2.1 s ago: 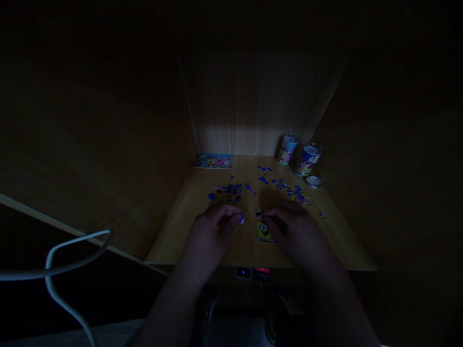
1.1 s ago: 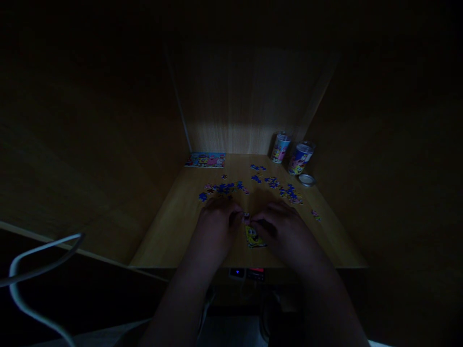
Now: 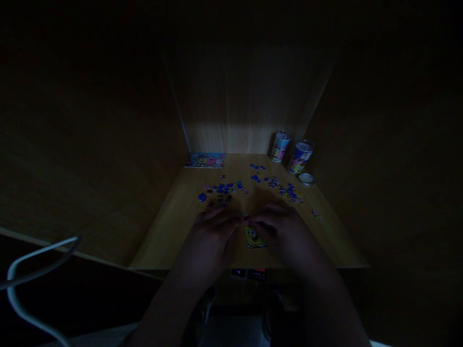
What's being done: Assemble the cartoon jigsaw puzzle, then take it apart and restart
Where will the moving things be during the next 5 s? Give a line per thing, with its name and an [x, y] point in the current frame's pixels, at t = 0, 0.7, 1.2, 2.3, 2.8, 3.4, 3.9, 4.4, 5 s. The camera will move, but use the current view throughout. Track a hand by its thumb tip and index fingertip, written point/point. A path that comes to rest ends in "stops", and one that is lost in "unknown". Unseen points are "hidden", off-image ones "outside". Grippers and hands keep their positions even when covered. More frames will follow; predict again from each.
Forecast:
left hand: [231, 231]/[249, 223] [236, 219]/[240, 215] [242, 221]/[241, 215] [234, 227]/[249, 223] [257, 256]/[266, 249] [219, 228]/[213, 238] [223, 225]/[221, 223] [226, 219]/[221, 200] [197, 207]/[200, 191]
right hand: [252, 224]/[246, 225] [252, 224]/[246, 225] [251, 225]/[247, 225] [251, 224]/[247, 225] [254, 222]/[248, 223] [261, 214]/[257, 218] stops

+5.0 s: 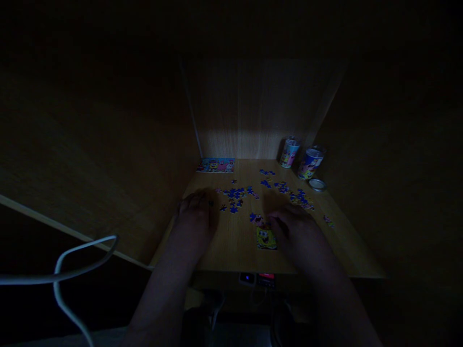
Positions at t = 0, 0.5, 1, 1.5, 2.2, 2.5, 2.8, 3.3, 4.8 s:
pink jigsaw piece: hidden hidden hidden hidden [231, 229] [231, 231] [237, 234] [237, 231] [247, 222]
left hand: [210, 210]/[212, 194] [219, 208]/[219, 193] [220, 209]/[223, 195] [225, 212]/[221, 217] [230, 230]/[233, 229] [230, 228]/[226, 227] [237, 236]/[239, 235] [235, 233]/[233, 234] [248, 227]/[255, 223]

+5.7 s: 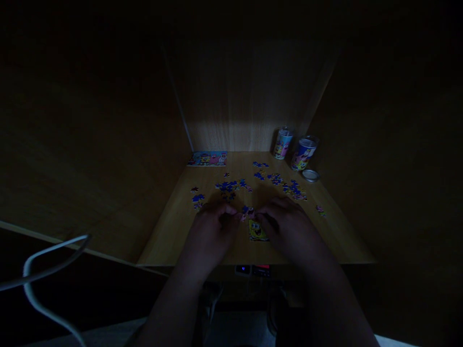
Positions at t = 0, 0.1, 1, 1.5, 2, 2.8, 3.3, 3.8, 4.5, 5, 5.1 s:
left hand: [239, 215]/[241, 220] [238, 215]/[241, 219] [238, 220]/[242, 223] [243, 219]/[247, 222] [244, 222]/[247, 224] [248, 240]/[260, 227] [253, 238]/[258, 225] stops
right hand: [259, 217]/[255, 219] [259, 216]/[255, 219] [257, 219]/[253, 221] [257, 220]/[253, 221] [258, 220]/[254, 220] [286, 202]/[279, 201] [266, 213]/[260, 215] [269, 210]/[263, 211] [264, 213]/[258, 206] [266, 213]/[259, 211] [266, 213]/[260, 211]

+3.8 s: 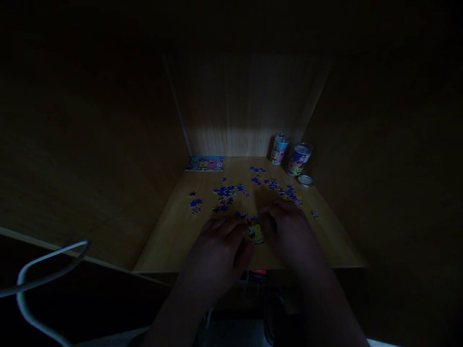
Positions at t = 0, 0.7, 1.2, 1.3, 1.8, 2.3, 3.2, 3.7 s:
right hand: [266, 215]/[260, 216] [261, 218]/[256, 211] [263, 218]/[257, 216] [263, 218]/[257, 216] [268, 211]/[266, 200] [268, 208]/[280, 192] [272, 199]/[274, 184] [267, 198]/[261, 198]

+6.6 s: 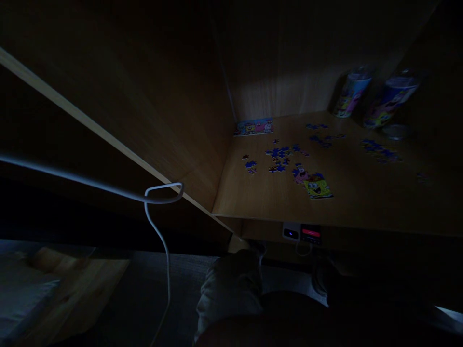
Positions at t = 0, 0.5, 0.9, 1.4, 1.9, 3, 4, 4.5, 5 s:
pink and yellow jigsaw piece: [422, 177] [422, 177] [422, 177] hidden hidden hidden [341, 169] [338, 170] [334, 171]

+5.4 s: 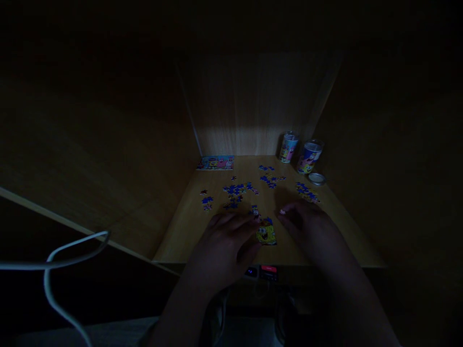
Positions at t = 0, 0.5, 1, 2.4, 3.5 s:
pink and yellow jigsaw piece: [281, 212] [281, 214] [280, 216] [257, 225] [254, 225]
left hand: [256, 245]/[266, 226] [255, 245]/[266, 225] [255, 245]/[265, 226] [253, 236]/[258, 221] [250, 230]/[254, 225]
right hand: [281, 216]/[283, 216] [281, 216]/[283, 217] [286, 215]/[281, 217] [261, 222]/[258, 222] [257, 229]/[254, 225]

